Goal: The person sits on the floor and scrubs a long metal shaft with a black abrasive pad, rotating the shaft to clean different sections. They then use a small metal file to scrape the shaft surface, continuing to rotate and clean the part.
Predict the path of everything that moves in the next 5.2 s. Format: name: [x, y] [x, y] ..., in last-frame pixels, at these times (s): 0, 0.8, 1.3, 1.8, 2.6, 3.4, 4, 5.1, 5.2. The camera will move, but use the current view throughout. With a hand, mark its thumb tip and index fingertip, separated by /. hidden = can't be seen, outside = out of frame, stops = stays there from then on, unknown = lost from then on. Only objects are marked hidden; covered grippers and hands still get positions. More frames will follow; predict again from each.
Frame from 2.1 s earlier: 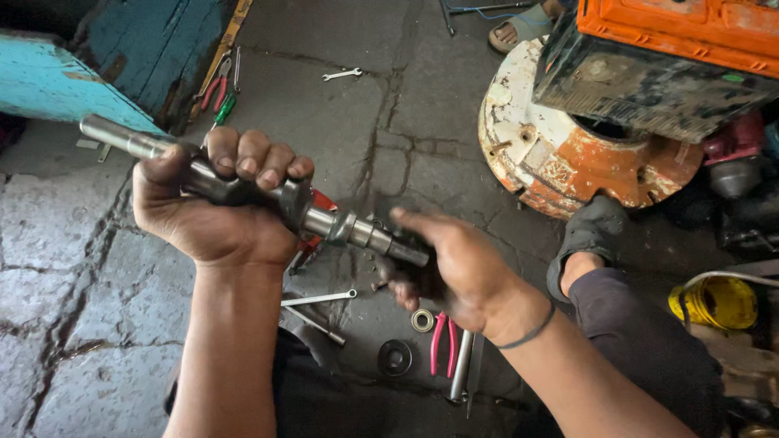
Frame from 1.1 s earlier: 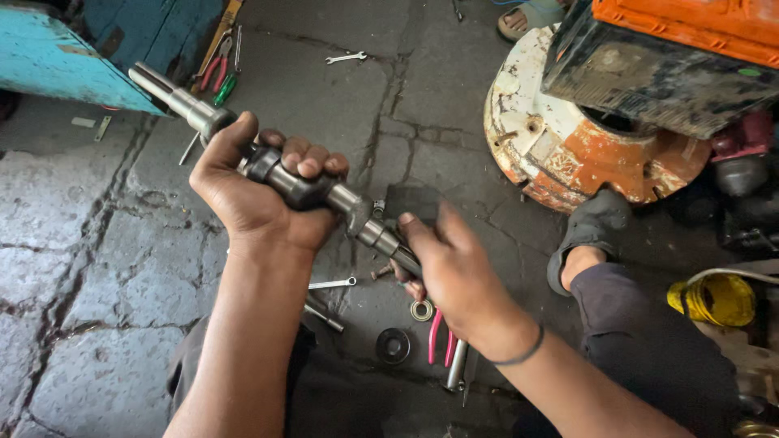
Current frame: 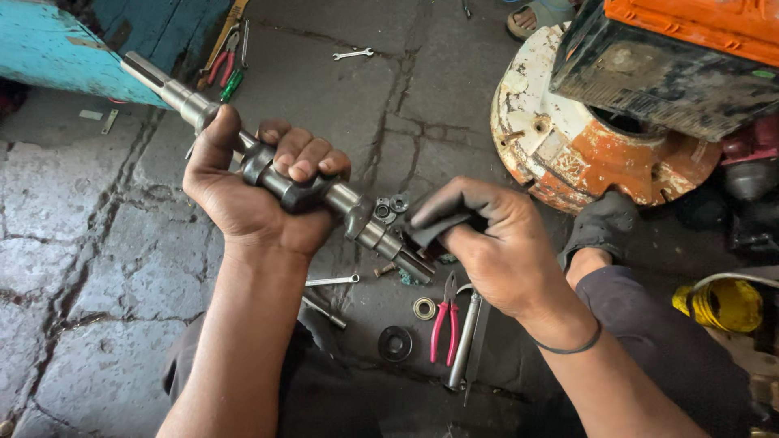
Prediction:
long steel crankshaft: [280, 174] [286, 162] [255, 158] [248, 153] [260, 158] [279, 158] [275, 163] [265, 168] [285, 168]
black abrasive pad: [446, 227] [427, 248] [484, 208] [449, 236] [426, 246] [420, 251] [430, 256] [435, 266] [423, 264]
left hand: [216, 112]/[256, 147] [248, 122]/[283, 146] [214, 109]/[252, 142] [217, 105]/[257, 139] [232, 105]/[273, 139] [261, 112]/[287, 146] [252, 123]/[280, 152] [258, 126]/[280, 152] [272, 128]/[290, 156]
right hand: [436, 230]/[413, 221] [414, 241]/[415, 225] [471, 217]/[479, 188] [449, 246]/[433, 218] [405, 263]/[404, 224] [402, 240]/[397, 225] [412, 250]/[413, 237] [413, 261]/[412, 250] [409, 258]/[409, 246]

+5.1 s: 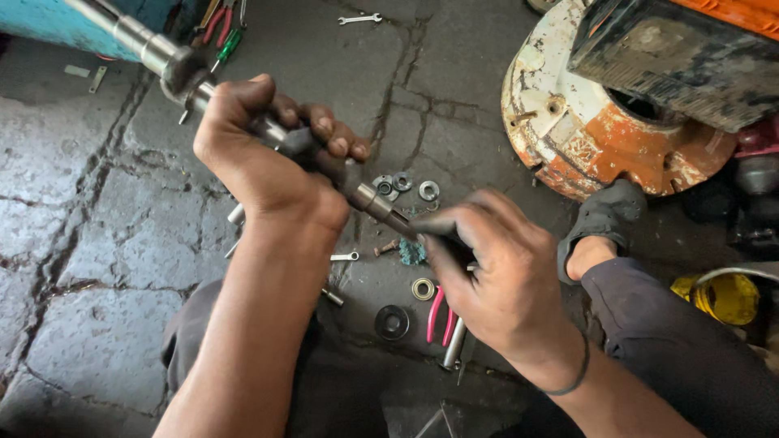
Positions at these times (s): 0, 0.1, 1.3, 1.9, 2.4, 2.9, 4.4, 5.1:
long steel crankshaft: [268, 130] [290, 132] [266, 130] [276, 122] [268, 127] [254, 128] [263, 130] [277, 128]
black abrasive pad: [450, 246] [438, 243] [438, 237] [499, 216] [467, 215] [449, 248] [418, 232] [413, 227]
left hand: [260, 81]/[284, 113] [277, 85]/[295, 119] [259, 81]/[278, 120] [241, 68]/[288, 106] [225, 68]/[275, 109] [216, 68]/[261, 107] [235, 75]/[272, 110] [249, 74]/[286, 110]
right hand: [425, 239]/[427, 227] [422, 236]/[424, 223] [416, 237]/[421, 224] [499, 183]/[479, 171] [453, 220]/[440, 215] [420, 256]/[426, 236] [419, 242]/[426, 221] [410, 237]/[420, 213]

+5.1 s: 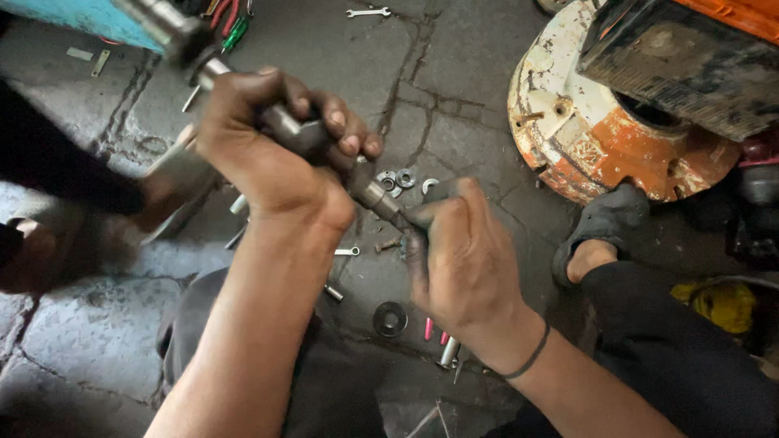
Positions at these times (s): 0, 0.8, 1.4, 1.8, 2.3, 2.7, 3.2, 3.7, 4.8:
long steel crankshaft: [282, 124] [253, 124] [261, 123] [250, 126] [278, 130] [260, 128] [245, 135] stops
black abrasive pad: [419, 227] [424, 242] [420, 238] [427, 234] [419, 233] [427, 238] [491, 231] [467, 261] [461, 284]
left hand: [255, 67]/[293, 106] [225, 76]/[266, 105] [236, 67]/[277, 103] [227, 79]/[268, 108] [263, 84]/[296, 120] [248, 78]/[280, 114] [189, 79]/[248, 115] [194, 79]/[250, 113] [198, 81]/[256, 115]
right hand: [415, 237]/[426, 213] [412, 242]/[430, 222] [410, 244]/[423, 221] [414, 242]/[434, 210] [409, 238]/[422, 214] [423, 255]/[441, 237] [471, 239]/[475, 217] [427, 266]/[446, 249] [413, 282]/[449, 266]

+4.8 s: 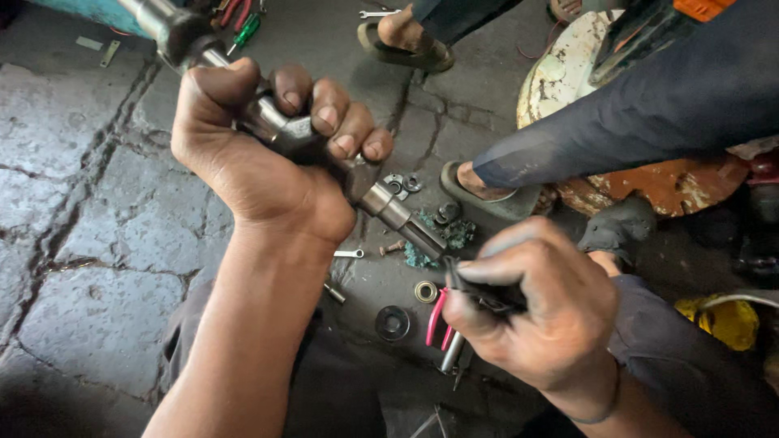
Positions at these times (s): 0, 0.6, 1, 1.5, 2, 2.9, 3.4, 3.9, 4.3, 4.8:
long steel crankshaft: [274, 127] [294, 125] [278, 127] [286, 123] [301, 126] [292, 125] [298, 129] [295, 122] [287, 127] [299, 129]
black abrasive pad: [487, 290] [467, 278] [453, 276] [454, 274] [453, 267] [460, 271] [458, 257] [460, 250] [471, 263] [465, 251]
left hand: [231, 67]/[286, 106] [264, 65]/[306, 109] [256, 75]/[302, 113] [263, 73]/[308, 110] [277, 77]/[315, 113] [271, 78]/[314, 115] [267, 64]/[311, 115] [261, 69]/[306, 115] [258, 69]/[305, 111] [276, 74]/[315, 118]
right hand: [437, 285]/[474, 270] [433, 275]/[455, 254] [429, 278]/[450, 254] [429, 274]/[445, 254] [425, 273]/[444, 245] [434, 277]/[450, 256] [430, 264]/[443, 244] [437, 262]/[452, 243] [439, 273]/[457, 252] [437, 259]/[452, 240]

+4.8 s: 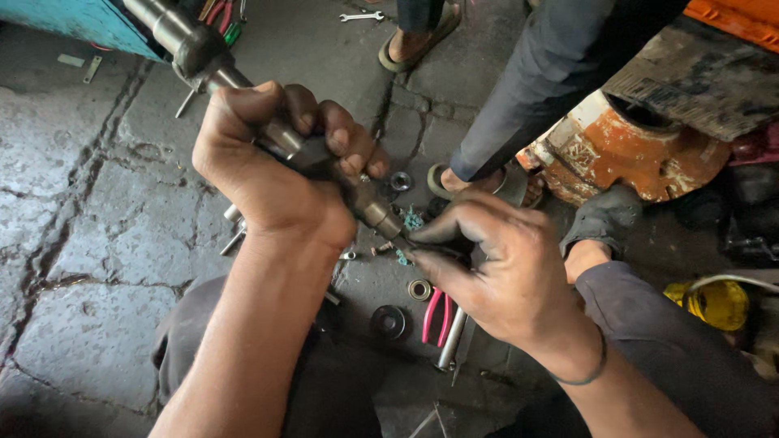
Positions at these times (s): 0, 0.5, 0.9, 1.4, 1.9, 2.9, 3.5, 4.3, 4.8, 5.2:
long steel crankshaft: [278, 137] [272, 135] [280, 138] [258, 138] [264, 133] [267, 151] [272, 150] [251, 131] [277, 136] [380, 179]
black abrasive pad: [448, 249] [454, 249] [455, 256] [556, 233] [547, 236] [511, 210] [490, 216] [481, 232] [513, 181] [474, 178]
left hand: [252, 86]/[292, 127] [246, 81]/[289, 118] [251, 84]/[295, 125] [206, 81]/[265, 117] [202, 76]/[261, 116] [220, 98]/[269, 118] [226, 94]/[260, 125] [189, 77]/[249, 116] [238, 73]/[274, 109] [433, 173]/[443, 148]
right hand: [421, 258]/[435, 239] [424, 259]/[439, 238] [428, 267]/[443, 243] [526, 253]/[531, 232] [524, 250]/[527, 226] [513, 197]/[471, 197] [498, 208]/[464, 205] [468, 242]/[461, 236] [484, 188]/[487, 174] [479, 162]/[486, 160]

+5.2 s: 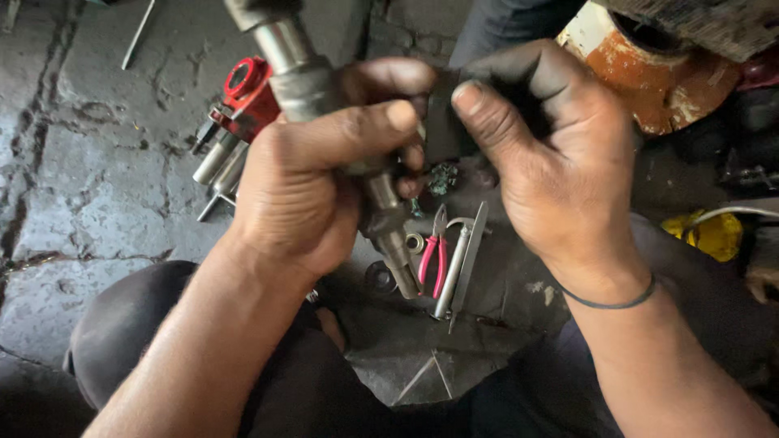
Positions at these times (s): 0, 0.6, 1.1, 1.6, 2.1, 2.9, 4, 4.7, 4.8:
long steel crankshaft: [331, 128] [304, 134] [55, 105] outside outside outside outside [132, 102] [151, 88]
black abrasive pad: [453, 119] [395, 119] [75, 17] [21, 19] outside outside outside [185, 75] [210, 71]
flat metal file blade: hidden hidden hidden hidden [69, 132] [181, 108] [187, 165] [382, 211] [400, 228]
left hand: [397, 116]/[412, 82] [360, 109]/[360, 106] outside/[27, 23] outside outside outside outside [119, 69]/[159, 60] [143, 66]/[179, 55]
right hand: [458, 98]/[468, 95] [439, 126]/[434, 113] [481, 100]/[465, 99] [342, 203]/[344, 196] [266, 251]/[260, 223] [277, 191]/[299, 175] [342, 243]/[336, 256] [423, 228]/[430, 213] [426, 238]/[442, 215]

